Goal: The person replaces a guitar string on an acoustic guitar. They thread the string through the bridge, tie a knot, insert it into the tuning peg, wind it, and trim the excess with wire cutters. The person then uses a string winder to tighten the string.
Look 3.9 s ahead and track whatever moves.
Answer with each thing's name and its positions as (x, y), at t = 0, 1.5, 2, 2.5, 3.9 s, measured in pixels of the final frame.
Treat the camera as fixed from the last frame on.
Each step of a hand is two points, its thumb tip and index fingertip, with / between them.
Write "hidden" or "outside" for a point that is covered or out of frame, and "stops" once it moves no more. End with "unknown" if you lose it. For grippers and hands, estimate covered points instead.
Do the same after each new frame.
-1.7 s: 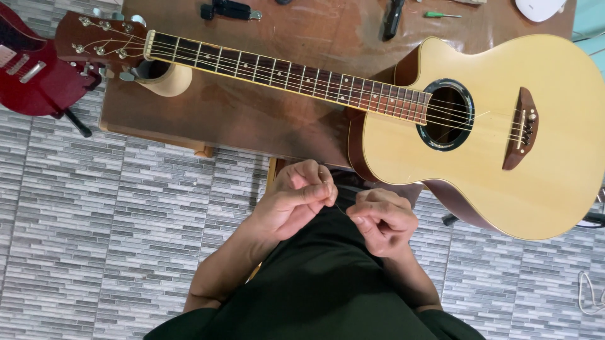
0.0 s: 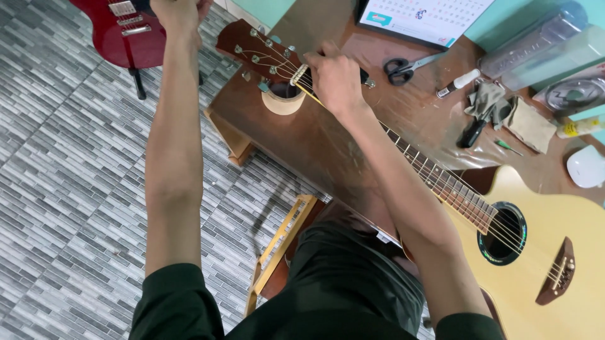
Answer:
right hand: (319, 61)/(309, 64) (301, 55)/(299, 58) stops

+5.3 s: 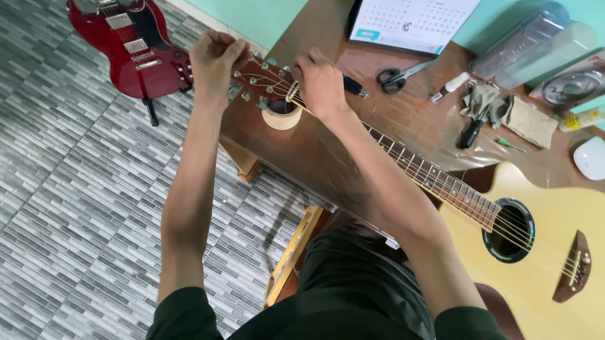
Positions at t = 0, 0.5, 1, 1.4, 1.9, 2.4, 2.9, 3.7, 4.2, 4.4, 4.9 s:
thin loose guitar string: (269, 61) (307, 167) hidden hidden hidden (414, 229) (398, 236) (446, 253) (457, 260) (446, 266) (493, 261)
left hand: (242, 44)/(235, 44) (311, 171)/(308, 164) (281, 199)/(276, 187) (336, 201)/(339, 185) (278, 215)/(277, 217) (297, 208)/(294, 203) (317, 203)/(308, 199) (452, 252)/(455, 248) (457, 253)/(458, 254) (455, 249)/(455, 251) (459, 260)/(458, 258)
right hand: (297, 66)/(299, 69) (317, 161)/(313, 159) (310, 207)/(309, 207) (320, 210)/(321, 209) (293, 214)/(291, 203) (426, 238)/(434, 228) (416, 243)/(415, 239) (440, 259)/(442, 253) (423, 273)/(452, 254) (434, 280)/(428, 273) (537, 213)/(535, 204)

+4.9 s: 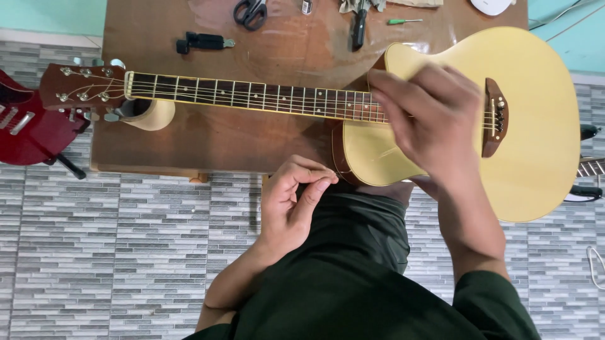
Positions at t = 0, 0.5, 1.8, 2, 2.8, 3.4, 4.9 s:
thin loose guitar string: (354, 166) (351, 169) (357, 152) (362, 171) (399, 162) (403, 168) (258, 131)
left hand: (325, 182)/(323, 180) (337, 180)/(339, 178) (346, 173)/(348, 176) (362, 165)/(363, 169) (388, 162)/(387, 163) (389, 166)/(389, 163) (12, 171)/(34, 184)
right hand: (372, 94)/(371, 85) (334, 171)/(340, 173) (344, 113)/(334, 112) (337, 186)/(346, 185) (395, 172)/(394, 169) (413, 167)/(409, 165) (292, 143)/(282, 141)

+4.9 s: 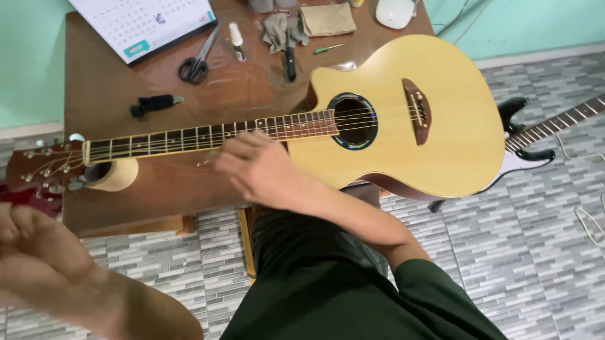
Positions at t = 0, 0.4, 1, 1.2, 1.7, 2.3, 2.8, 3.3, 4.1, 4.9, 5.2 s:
black string winder with cutter: (157, 103) (157, 103) (157, 103) (157, 103) (157, 103) (154, 95) (125, 65) (161, 142) (229, 223) (210, 208) (230, 198)
thin loose guitar string: (201, 164) (213, 113) (185, 130) (186, 128) (180, 133) (5, 141) (4, 147) (8, 147) hidden hidden (189, 187)
left hand: outside outside (20, 147)/(22, 147) (24, 151)/(25, 148) (12, 148)/(16, 149) (6, 153)/(10, 149) (11, 151)/(12, 151) (6, 151)/(12, 152) (5, 151)/(9, 151) outside (158, 182)/(164, 178)
right hand: (233, 168)/(222, 167) (311, 111)/(296, 108) (317, 113)/(312, 112) (318, 112)/(312, 110) (310, 115)/(308, 110) (175, 104)/(182, 93) (133, 47)/(135, 44) (167, 137)/(166, 133) (247, 217)/(235, 217) (219, 202)/(214, 201) (231, 200)/(218, 190)

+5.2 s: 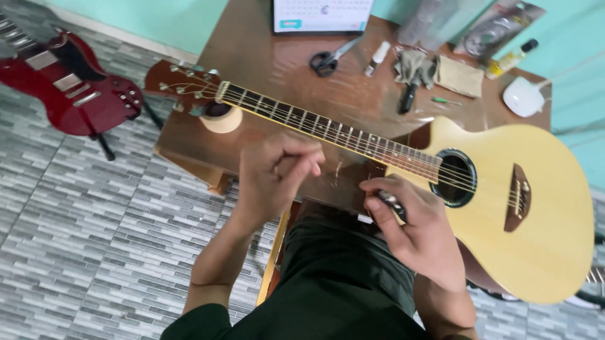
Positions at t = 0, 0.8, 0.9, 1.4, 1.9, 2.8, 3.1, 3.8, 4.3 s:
black string winder with cutter: (394, 205) (410, 220) (409, 218) (413, 213) (411, 222) (403, 216) (398, 215) (391, 156) (371, 100)
thin loose guitar string: (336, 172) (394, 199) (394, 198) (393, 187) (389, 184) (388, 197) (383, 198) hidden hidden
left hand: (313, 155)/(318, 153) (378, 202)/(391, 210) (377, 201)/(390, 209) (377, 200)/(385, 202) (374, 193)/(379, 198) (375, 206)/(379, 205) (374, 211)/(378, 203) (366, 137)/(364, 143) (344, 82)/(347, 90)
right hand: (369, 202)/(362, 188) (394, 221)/(390, 224) (392, 221)/(389, 223) (392, 212)/(382, 215) (389, 227)/(386, 225) (391, 222)/(373, 207) (386, 221)/(371, 206) (380, 152)/(394, 169) (356, 95)/(360, 95)

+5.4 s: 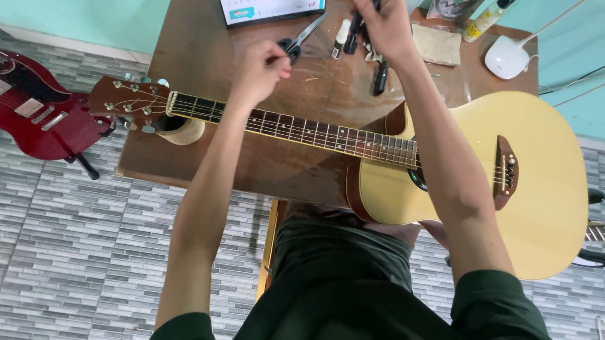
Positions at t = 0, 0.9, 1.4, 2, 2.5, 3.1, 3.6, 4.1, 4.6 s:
black string winder with cutter: (357, 26) (336, 94) (337, 96) (337, 96) (337, 96) (337, 96) (337, 96) (332, 99) (343, 74)
thin loose guitar string: (312, 79) (272, 167) (319, 185) (308, 120) (254, 113) (248, 82) (243, 55) hidden hidden
left hand: (285, 62)/(287, 64) (2, 164)/(3, 164) unknown
right hand: outside/(363, 18) (325, 97)/(342, 99) (352, 194)/(355, 197) (501, 140)/(498, 138) (379, 127)/(375, 128) (243, 109)/(228, 111) (282, 63)/(284, 67) (314, 110)/(347, 97) (338, 62)/(342, 66)

